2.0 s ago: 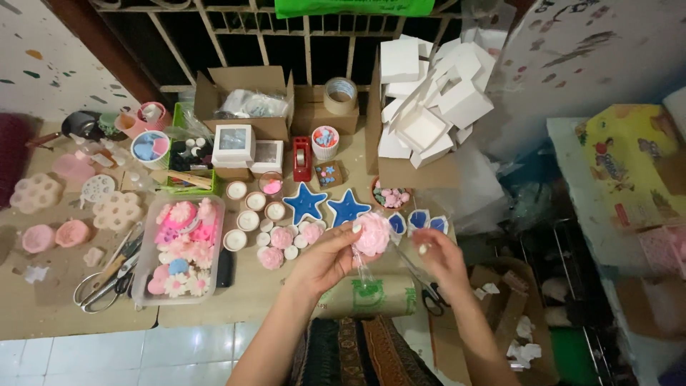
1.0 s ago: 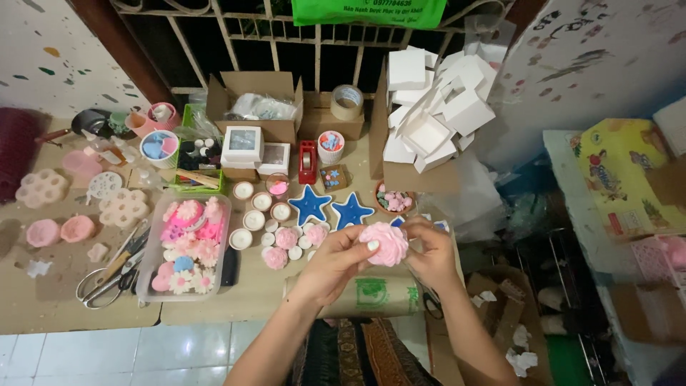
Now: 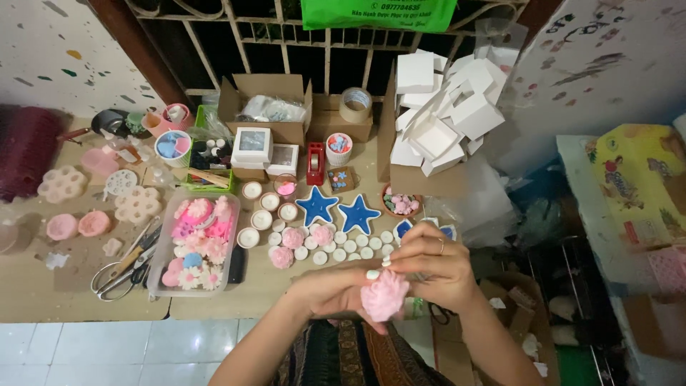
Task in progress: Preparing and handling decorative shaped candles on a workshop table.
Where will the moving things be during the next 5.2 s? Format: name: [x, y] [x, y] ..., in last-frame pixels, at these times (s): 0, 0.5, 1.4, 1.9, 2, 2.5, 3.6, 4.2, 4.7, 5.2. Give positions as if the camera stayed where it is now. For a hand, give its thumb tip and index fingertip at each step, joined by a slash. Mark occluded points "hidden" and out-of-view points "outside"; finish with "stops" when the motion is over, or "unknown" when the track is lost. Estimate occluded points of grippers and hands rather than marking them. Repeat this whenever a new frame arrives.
pink rose-shaped candle: [384, 295] [373, 251] [361, 248] [366, 248] [366, 247] [365, 243] [355, 231] [355, 233] [359, 242] [358, 235]
left hand: [376, 273]/[402, 286] [363, 253]/[374, 243] [348, 228]/[352, 241] [354, 228]/[357, 238] [357, 226]/[359, 230] [352, 217]/[367, 231] [325, 219]/[353, 222] [319, 218]/[351, 225] [329, 209]/[356, 225] [332, 206]/[362, 222]
right hand: [391, 286]/[393, 268] [409, 249]/[409, 241] [386, 245]/[388, 241] [380, 230]/[382, 227] [371, 235]/[373, 232] [380, 254]/[374, 241] [370, 246]/[376, 236] [378, 234]/[377, 215] [375, 217]/[378, 214] [373, 240]/[367, 227]

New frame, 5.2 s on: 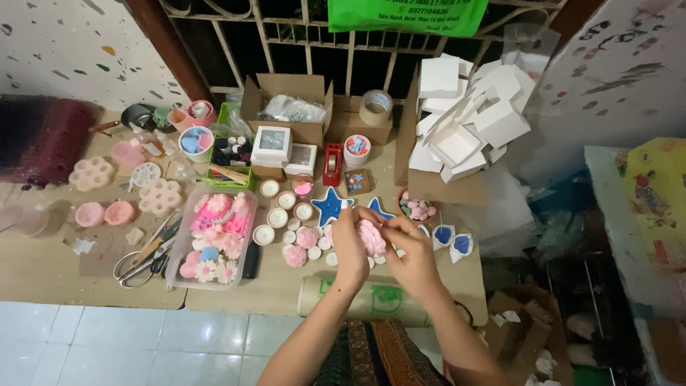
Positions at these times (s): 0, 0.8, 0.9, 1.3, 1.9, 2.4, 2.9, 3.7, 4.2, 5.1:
pink rose-shaped candle: [371, 238] [377, 217] [377, 217] [379, 222] [375, 223] [365, 219] [376, 260] [325, 246] [320, 248] [320, 248]
left hand: [346, 207]/[376, 225] [352, 193]/[376, 210] [352, 193]/[376, 210] [362, 197]/[376, 213] [366, 197]/[381, 202] [349, 191]/[362, 205] [363, 262]/[371, 256] [324, 252]/[318, 247] [266, 274]/[266, 280] [333, 308]/[325, 285]
right hand: [386, 243]/[380, 230] [397, 223]/[402, 223] [403, 218]/[407, 216] [406, 199]/[405, 202] [379, 220]/[375, 210] [385, 236]/[390, 222] [387, 274]/[375, 245] [445, 293]/[441, 297] [422, 277]/[421, 283] [385, 293]/[386, 276]

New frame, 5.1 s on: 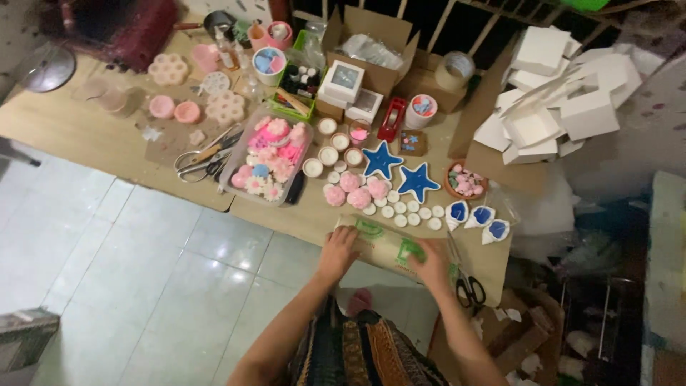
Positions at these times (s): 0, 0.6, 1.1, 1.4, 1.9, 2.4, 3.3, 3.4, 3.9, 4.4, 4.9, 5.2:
pink daisy-shaped candle: [282, 169] [282, 169] [282, 169] [282, 169] [282, 169] [282, 169] [268, 156] [266, 155] [291, 139] [410, 208] [392, 221] [390, 221]
roll of cling film with green print: [388, 248] [383, 254] [385, 253] [386, 248] [385, 246] [380, 261] [376, 250] stops
left hand: [358, 254]/[357, 232] [388, 241]/[389, 237] [399, 240]/[404, 229] [401, 238]/[401, 234] [397, 245]/[401, 243] [402, 251]/[403, 247] [396, 211]/[400, 198] [395, 208]/[399, 196] [400, 227]/[408, 218] [396, 212]/[402, 211] [399, 207]/[403, 208] [399, 199]/[404, 199]
right hand: [410, 256]/[416, 240] [403, 247]/[404, 241] [406, 246]/[406, 242] [408, 243]/[409, 240] [446, 255]/[449, 264] [439, 254]/[434, 259] [279, 169]/[276, 150] [276, 171]/[272, 154] [301, 138]/[303, 140] [417, 208]/[417, 198] [403, 219]/[398, 213] [406, 219]/[395, 214]

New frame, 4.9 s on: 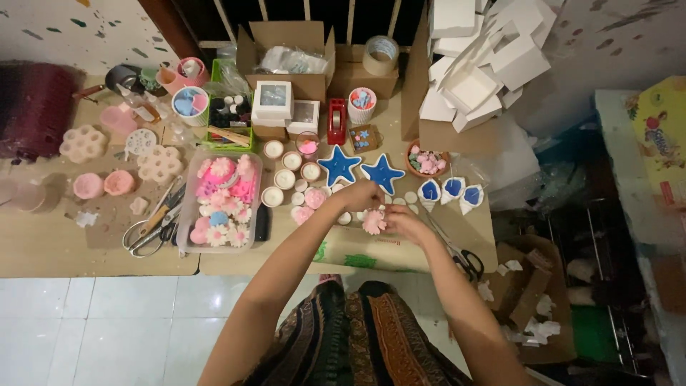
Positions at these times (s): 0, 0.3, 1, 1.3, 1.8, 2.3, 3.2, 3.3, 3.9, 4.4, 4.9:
pink daisy-shaped candle: [374, 221] [373, 222] [374, 222] [374, 217] [373, 218] [376, 216] [373, 216] [374, 214] [372, 209] [375, 207] [383, 153]
black-handled scissors: [458, 255] [458, 255] [458, 255] [458, 255] [462, 247] [460, 289] [426, 270] [434, 262] [406, 261] [379, 255] [452, 265]
left hand: [376, 206]/[381, 205] [374, 197]/[379, 196] [368, 211]/[368, 209] [375, 229]/[376, 208] [370, 221]/[373, 217] [372, 217]/[371, 216] [370, 214]/[371, 209] [372, 214]/[374, 207] [369, 209]/[372, 204] [372, 208]/[374, 202] [370, 159]/[373, 157]
right hand: [384, 214]/[378, 210] [387, 215]/[375, 213] [378, 227]/[371, 218] [381, 225]/[375, 217] [453, 239]/[453, 236] [460, 296]/[465, 292] [420, 277]/[419, 279] [430, 284]/[446, 269] [407, 283]/[417, 263] [382, 271]/[391, 261] [450, 277]/[463, 279]

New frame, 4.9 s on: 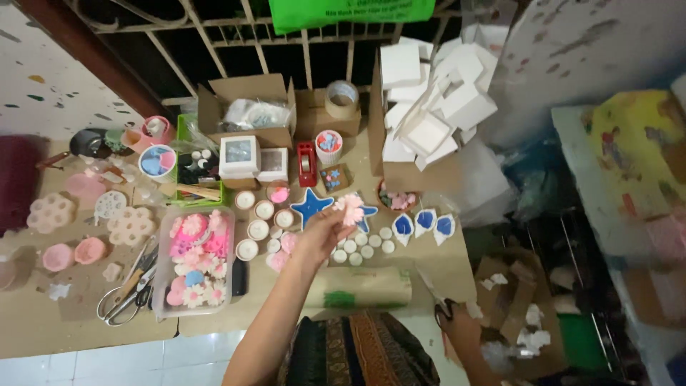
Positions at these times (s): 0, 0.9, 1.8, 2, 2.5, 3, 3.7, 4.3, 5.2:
pink daisy-shaped candle: [350, 209] [384, 183] [387, 192] [397, 202] [417, 231] [405, 275] [394, 223] [389, 228] [386, 227]
left hand: [342, 211]/[345, 209] [375, 186]/[380, 179] [372, 190]/[383, 188] [383, 200]/[394, 199] [405, 229]/[417, 226] [396, 257]/[418, 253] [395, 237]/[388, 217] [393, 240]/[388, 217] [388, 237]/[386, 201]
right hand: [439, 317]/[452, 316] [399, 211]/[393, 216] [408, 216]/[412, 211] [412, 210]/[414, 197] [420, 215]/[421, 201] [422, 256]/[413, 245] [409, 231]/[420, 231] [424, 213]/[434, 215] [385, 223]/[377, 231]

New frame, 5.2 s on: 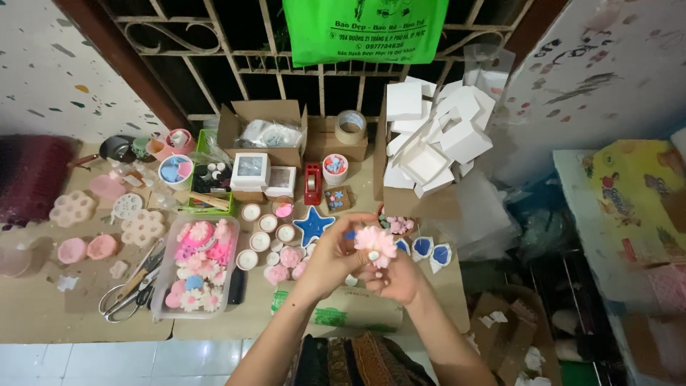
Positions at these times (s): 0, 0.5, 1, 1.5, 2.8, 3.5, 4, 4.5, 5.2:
pink daisy-shaped candle: [375, 247] [370, 243] [372, 228] [372, 229] [376, 230] [367, 219] [377, 220] [353, 235] [345, 236]
left hand: [374, 256]/[375, 222] [371, 259]/[366, 211] [372, 239]/[350, 188] [367, 238]/[339, 191] [371, 239]/[369, 214] [362, 222]/[364, 207] [367, 219]/[375, 206] [335, 205]/[357, 212] [339, 198]/[354, 202]
right hand: [376, 244]/[367, 251] [401, 234]/[387, 234] [374, 247]/[378, 236] [382, 239]/[392, 220] [387, 210]/[388, 200] [616, 289]/[625, 311] [589, 261]/[593, 259] [379, 256]/[381, 235] [370, 227]/[361, 221]

